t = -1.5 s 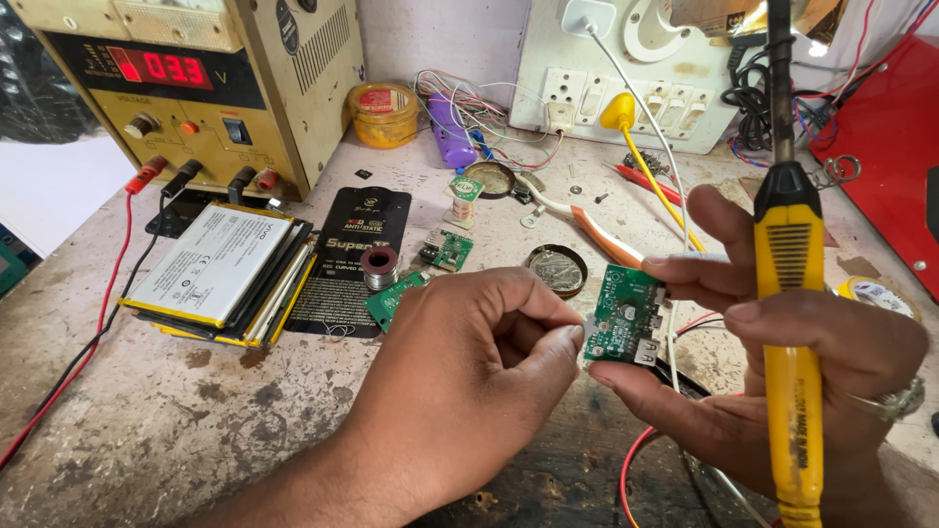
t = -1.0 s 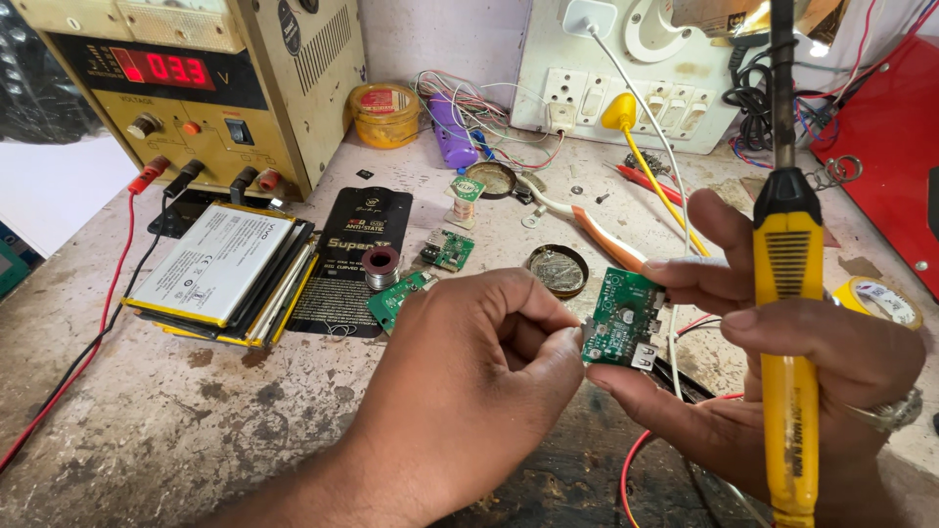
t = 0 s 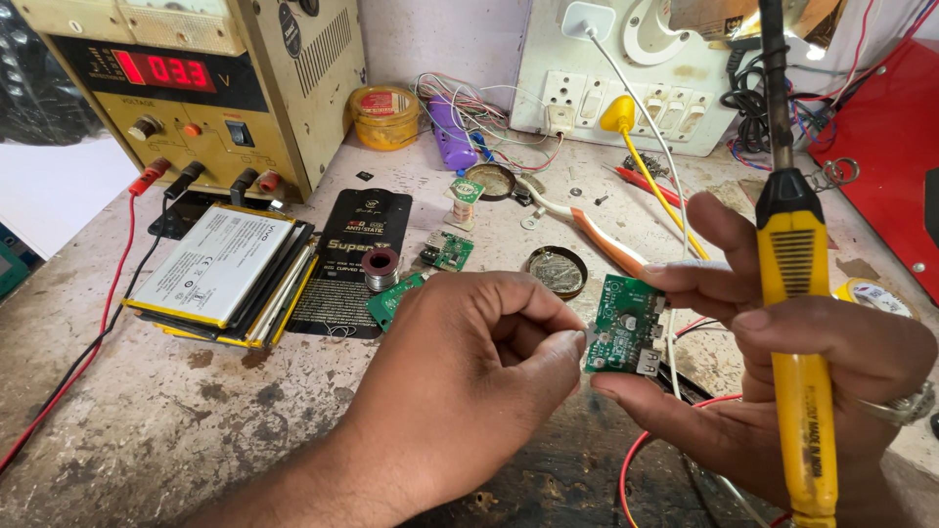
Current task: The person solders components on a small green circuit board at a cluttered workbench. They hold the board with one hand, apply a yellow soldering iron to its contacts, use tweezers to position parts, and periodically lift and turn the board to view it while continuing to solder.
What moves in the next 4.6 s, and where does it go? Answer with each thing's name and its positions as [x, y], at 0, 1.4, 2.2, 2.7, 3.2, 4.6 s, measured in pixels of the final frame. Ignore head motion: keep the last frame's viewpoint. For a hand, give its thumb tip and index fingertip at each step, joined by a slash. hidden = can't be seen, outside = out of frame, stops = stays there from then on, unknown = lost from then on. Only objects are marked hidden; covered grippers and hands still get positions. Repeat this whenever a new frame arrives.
small green circuit board with USB ports: [627, 326] [623, 324] [626, 324] [624, 321] [620, 321] [580, 338]
yellow soldering iron: [792, 241] [786, 246] [788, 245] [784, 245] [772, 245] [686, 255]
left hand: [573, 351]/[575, 350] [571, 347]/[576, 359] [577, 354]/[575, 363] [572, 348]/[575, 354] [572, 334]/[573, 346] [548, 326]/[538, 328]
right hand: [622, 404]/[748, 302] [618, 402]/[742, 305] [619, 399]/[732, 304] [618, 404]/[739, 310] [615, 400]/[730, 303] [592, 373]/[643, 319]

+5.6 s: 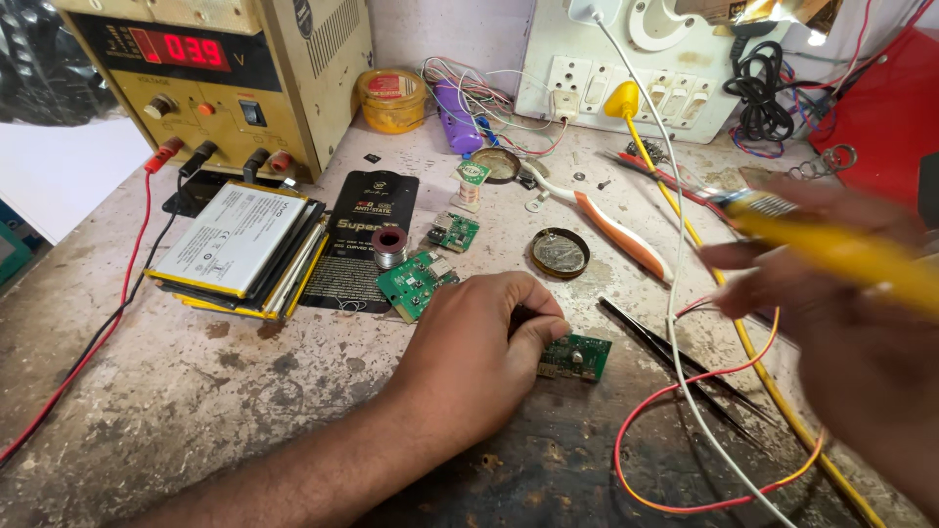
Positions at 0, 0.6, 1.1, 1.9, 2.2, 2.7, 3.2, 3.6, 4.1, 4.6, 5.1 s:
small green circuit board with USB ports: [574, 356] [578, 364] [562, 333] stops
yellow soldering iron: [792, 227] [811, 226] [726, 227] [840, 399] [801, 423] [753, 451] [755, 440] [759, 427] [759, 418] stops
left hand: [555, 328]/[548, 325] [560, 331]/[551, 328] [544, 306]/[536, 304] [551, 301]/[539, 302] [554, 301]/[543, 301] [552, 300]/[544, 298] [552, 301]/[542, 298] [550, 301]/[541, 300] [549, 303]/[543, 297] [539, 304]/[544, 299] [537, 303]/[545, 302]
right hand: [744, 266]/[760, 207] [846, 203]/[845, 186] [741, 218]/[748, 207] [848, 406]/[866, 391] [815, 453]/[850, 419] [778, 495]/[813, 450] [771, 496]/[817, 445] [770, 485]/[819, 431] [769, 472]/[820, 425] [768, 475]/[820, 432] [778, 471]/[822, 433]

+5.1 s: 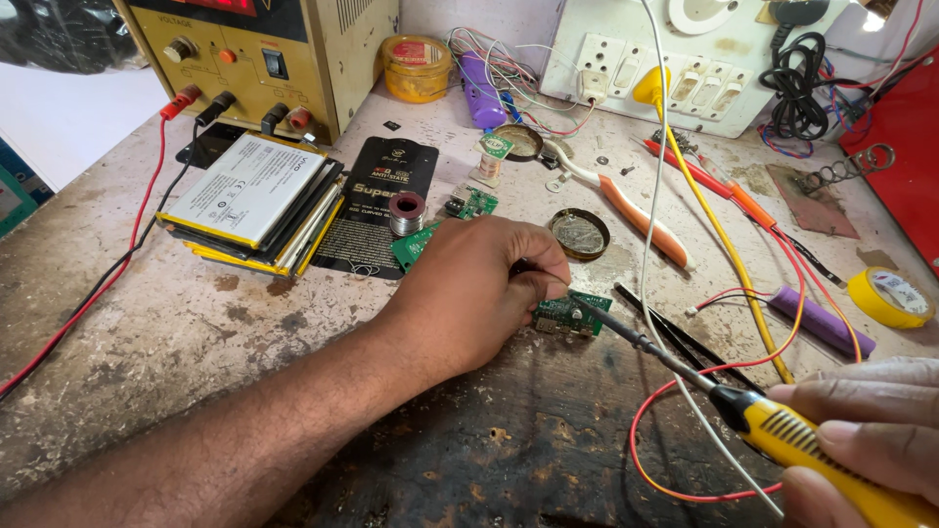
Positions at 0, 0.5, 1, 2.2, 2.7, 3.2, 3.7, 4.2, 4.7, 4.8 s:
yellow soldering iron: [767, 419] [789, 405] [770, 408] [784, 371] [776, 370] [777, 344] [783, 328] [781, 326] [788, 331] [785, 333]
left hand: [548, 285]/[555, 285] [540, 286]/[555, 282] [530, 289]/[549, 285] [547, 287]/[546, 275] [543, 287]/[541, 278] stops
right hand: [778, 471]/[828, 435] [820, 443]/[856, 417] [803, 437]/[846, 435] [834, 410]/[861, 385] [824, 402]/[853, 365] [833, 371]/[857, 338] [833, 338]/[861, 314] [837, 334]/[856, 313] [851, 354]/[868, 315] [846, 357]/[864, 309]

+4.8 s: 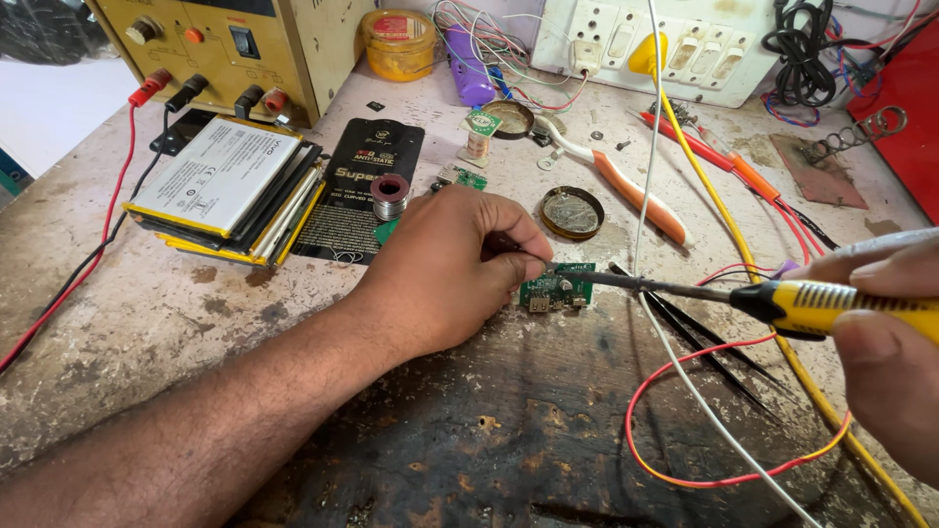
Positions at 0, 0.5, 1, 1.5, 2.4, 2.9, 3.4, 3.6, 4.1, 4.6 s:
small green circuit board with USB ports: [558, 287] [557, 288] [557, 288] [556, 288] [557, 288] [555, 287] [556, 285] [552, 280] [547, 271] [547, 271]
yellow soldering iron: [791, 304] [789, 295] [789, 290] [786, 305] [791, 298] [776, 307] [794, 325] [778, 329] [746, 324] [749, 324]
left hand: [532, 267]/[536, 261] [531, 267]/[535, 260] [531, 268]/[535, 261] [532, 266]/[536, 259] [522, 267]/[536, 263] [531, 268]/[533, 261] [529, 265]/[531, 256] [527, 260]/[529, 251] [515, 250]/[521, 242] [519, 254]/[522, 245]
right hand: [854, 326]/[873, 276] [844, 310]/[867, 273] [849, 303]/[869, 269] [843, 326]/[865, 288] [857, 320]/[867, 268] [841, 322]/[862, 281] [866, 342]/[872, 326] [836, 345]/[858, 320] [787, 351]/[823, 328] [787, 332]/[800, 319]

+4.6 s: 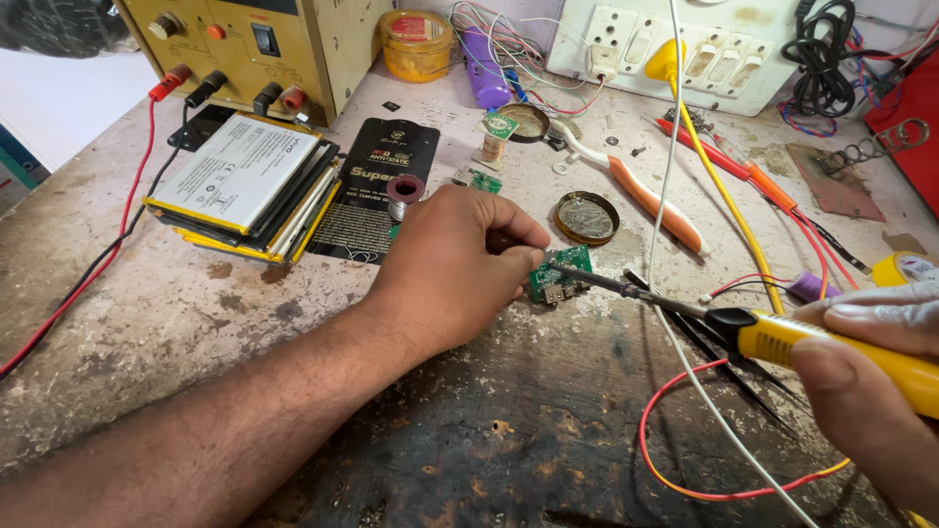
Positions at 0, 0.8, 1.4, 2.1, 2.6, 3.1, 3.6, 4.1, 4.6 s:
yellow soldering iron: [763, 336] [763, 322] [854, 291] [871, 280] [855, 283] [859, 267] outside outside outside
black tweezers: [701, 342] [701, 342] [701, 342] [701, 342] [701, 342] [701, 342] [701, 342] [658, 292] [612, 186]
left hand: [531, 258]/[534, 249] [524, 259]/[525, 261] [520, 285]/[520, 275] [527, 294]/[558, 253] [531, 269]/[542, 239] [525, 241]/[517, 233] [591, 288]/[598, 267] [589, 233]/[584, 227] [573, 163]/[589, 155]
right hand: [802, 345]/[815, 332] [811, 331]/[801, 319] [842, 303]/[809, 298] [872, 295]/[848, 277] [879, 276]/[867, 250] [886, 259]/[879, 227] outside/[923, 207] [906, 182]/[880, 166] [861, 158]/[827, 133]

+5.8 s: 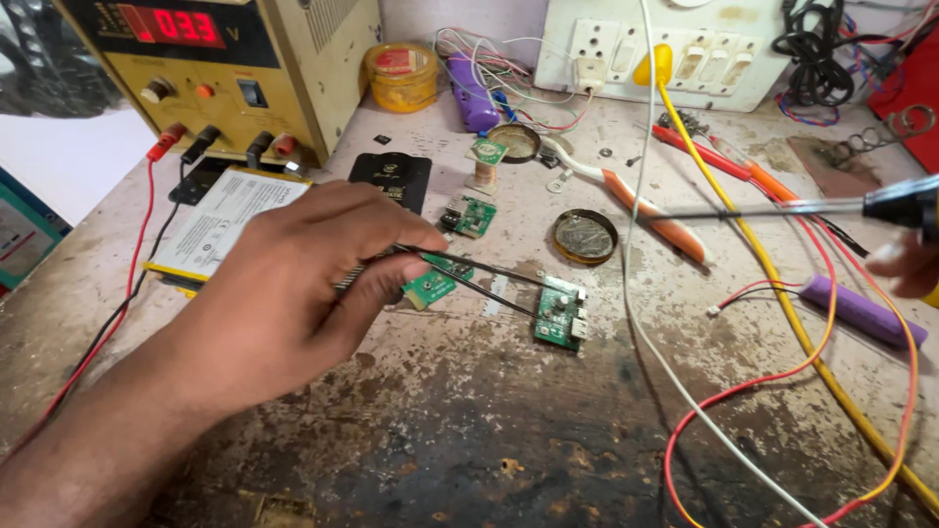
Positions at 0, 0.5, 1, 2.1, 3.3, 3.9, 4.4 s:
yellow soldering iron: [917, 204] [909, 153] [882, 162] [764, 207] [829, 289] [827, 291] [836, 280]
black tweezers: [440, 267] [545, 199] [577, 250] [477, 297] [497, 310] [502, 313] [506, 314]
left hand: [409, 276]/[431, 241] [506, 281]/[511, 263] [565, 366]/[527, 268] [460, 310]/[472, 278] [436, 322]/[477, 297] [433, 326]/[485, 299] [433, 333]/[483, 302]
right hand: [842, 258]/[844, 274] [859, 229]/[843, 213] [892, 172]/[898, 132] [771, 194]/[772, 182] [877, 250]/[846, 271] [877, 247]/[850, 262] [862, 248]/[835, 273]

